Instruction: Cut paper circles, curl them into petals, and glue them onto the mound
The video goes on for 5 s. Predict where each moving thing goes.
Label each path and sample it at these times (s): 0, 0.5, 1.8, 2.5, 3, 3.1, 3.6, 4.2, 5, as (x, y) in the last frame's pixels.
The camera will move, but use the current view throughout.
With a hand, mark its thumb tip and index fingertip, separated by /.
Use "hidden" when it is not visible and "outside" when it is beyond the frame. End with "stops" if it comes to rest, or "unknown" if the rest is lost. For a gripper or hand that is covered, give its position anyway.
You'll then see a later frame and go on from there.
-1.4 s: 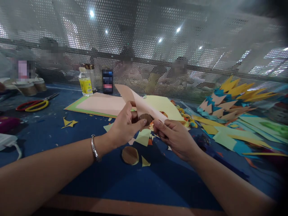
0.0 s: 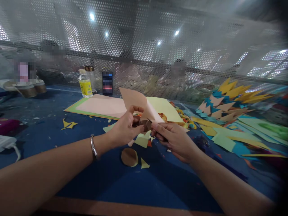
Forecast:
left hand: (151, 128)/(144, 113) (150, 126)/(143, 113) (149, 127)/(145, 113) (148, 129)/(143, 118) (148, 127)/(143, 124) (148, 127)/(144, 125) (149, 127)/(146, 125) (149, 126)/(145, 123) (148, 128)/(147, 123)
right hand: (152, 122)/(154, 137) (153, 123)/(155, 136) (153, 124)/(155, 137) (152, 126)/(155, 137) stops

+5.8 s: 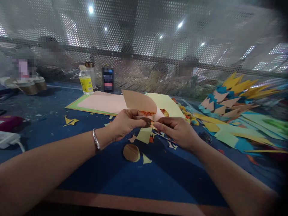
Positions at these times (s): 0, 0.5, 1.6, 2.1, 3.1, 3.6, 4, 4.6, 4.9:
pink paper sheet: (143, 103) (143, 102) (139, 104) (140, 104) (141, 108) (142, 109) (141, 108) (146, 112) (129, 116)
small brown cardboard circle: (146, 122) (145, 120) (145, 125) (145, 122) (144, 125) (145, 125) (147, 125) (150, 133) (165, 139)
left hand: (150, 124)/(147, 121) (149, 123)/(144, 118) (150, 130)/(149, 126) (150, 125)/(146, 121) (151, 131)/(153, 127) (150, 131)/(152, 127) (152, 130)/(149, 127) (153, 140)/(154, 135) (168, 148)/(169, 136)
right hand: (154, 125)/(157, 133) (154, 124)/(155, 130) (152, 126)/(156, 134) (153, 125)/(153, 130) (152, 128)/(159, 136) (153, 127)/(160, 136) (154, 126)/(162, 136) (154, 123)/(162, 135) (149, 136)/(156, 141)

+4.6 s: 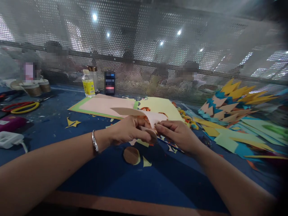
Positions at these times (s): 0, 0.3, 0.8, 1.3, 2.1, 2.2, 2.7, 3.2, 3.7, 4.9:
pink paper sheet: (147, 115) (131, 119) stops
small brown cardboard circle: (151, 136) (165, 141) (145, 127) (150, 126) (150, 126) (150, 126) (150, 126) (149, 129) (149, 126) (150, 124)
left hand: (154, 142)/(155, 138) (168, 150)/(169, 139) (149, 130)/(146, 114) (156, 130)/(150, 127) (158, 127)/(153, 128) (158, 127)/(152, 129) (155, 128)/(151, 127) (156, 133)/(148, 131) (156, 125)/(150, 126) (155, 125)/(154, 126)
right hand: (155, 127)/(163, 138) (150, 139)/(156, 144) (154, 130)/(159, 133) (155, 127)/(156, 130) (157, 125)/(158, 135) (157, 125)/(160, 136) (158, 124)/(160, 135) (153, 130)/(155, 131) (155, 126)/(155, 129) (156, 124)/(160, 136)

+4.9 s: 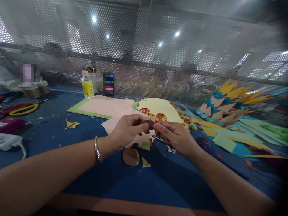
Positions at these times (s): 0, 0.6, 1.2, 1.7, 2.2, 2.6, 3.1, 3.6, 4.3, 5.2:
small brown cardboard circle: (149, 125) (148, 125) (148, 125) (148, 126) (147, 126) (147, 127) (146, 127) (146, 127) (146, 132) (147, 127)
left hand: (154, 125)/(152, 126) (154, 126)/(152, 128) (153, 127)/(152, 129) (153, 128)/(152, 129) (152, 129)/(152, 130) (150, 129)/(152, 131) (150, 130)/(150, 133) (149, 131)/(149, 134) (151, 137)/(144, 139) (153, 128)/(152, 131)
right hand: (155, 125)/(159, 136) (155, 126)/(160, 138) (155, 127)/(161, 138) (155, 127)/(161, 138) (154, 128)/(161, 138) (153, 129)/(161, 139) (153, 129)/(161, 138) (153, 129)/(161, 139) (150, 131)/(153, 134) (153, 127)/(155, 135)

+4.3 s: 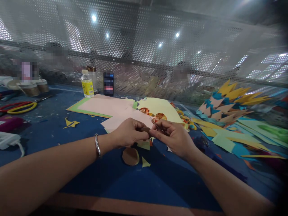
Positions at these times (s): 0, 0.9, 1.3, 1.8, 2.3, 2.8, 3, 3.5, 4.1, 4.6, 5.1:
small brown cardboard circle: (146, 131) (147, 126) (147, 127) (148, 128) (146, 129) (146, 124) (148, 126) (148, 129) (148, 129) (148, 138) hidden
small thread snips: (160, 130) (156, 126) (156, 126) (158, 125) (159, 128) (158, 125) (158, 125) (155, 125) (155, 126) (159, 122) (158, 123)
left hand: (151, 136)/(144, 138) (153, 127)/(152, 131) (153, 128)/(152, 131) (151, 130)/(152, 133) (152, 133)/(148, 129) (151, 125)/(151, 128) (152, 128)/(152, 130) (153, 131)/(149, 134) (155, 131)/(151, 134) (153, 139)/(151, 140) (153, 149)/(151, 144)
right hand: (150, 131)/(153, 133) (153, 126)/(155, 134) (154, 127)/(155, 136) (155, 124)/(159, 135) (151, 128)/(156, 134) (154, 126)/(156, 132) (154, 126)/(155, 133) (152, 130)/(156, 136) (153, 129)/(157, 138) (156, 122)/(158, 130) (154, 124)/(157, 131)

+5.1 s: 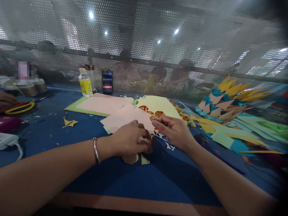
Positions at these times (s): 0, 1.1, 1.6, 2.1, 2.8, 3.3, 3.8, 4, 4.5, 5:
pink paper sheet: (127, 118) (134, 122) (129, 122) (121, 112) (111, 100) (109, 106) stops
small brown cardboard circle: hidden (127, 136) (127, 136) (130, 132) (132, 127) (132, 127) (132, 127) hidden hidden hidden
small thread snips: (156, 121) (155, 127) (153, 127) (155, 125) (157, 129) (156, 131) (156, 130) (156, 130) (157, 131) (158, 127)
large brown cardboard circle: (129, 158) (129, 158) (129, 158) (129, 158) (129, 158) (129, 158) (122, 162) (116, 156) stops
yellow paper circle: hidden (134, 152) (134, 152) (134, 152) (134, 152) (134, 152) (134, 155) (132, 155) (134, 154) (146, 129)
left hand: (151, 147)/(150, 142) (127, 122)/(129, 117) (123, 121)/(117, 113) unknown
right hand: (152, 122)/(156, 129) (148, 128)/(158, 134) (148, 129)/(157, 135) (150, 127)/(162, 133) (151, 132)/(163, 135) (153, 134)/(159, 133) (153, 133)/(161, 134) (154, 133)/(162, 134) (154, 134)/(164, 136) (155, 128)/(163, 130)

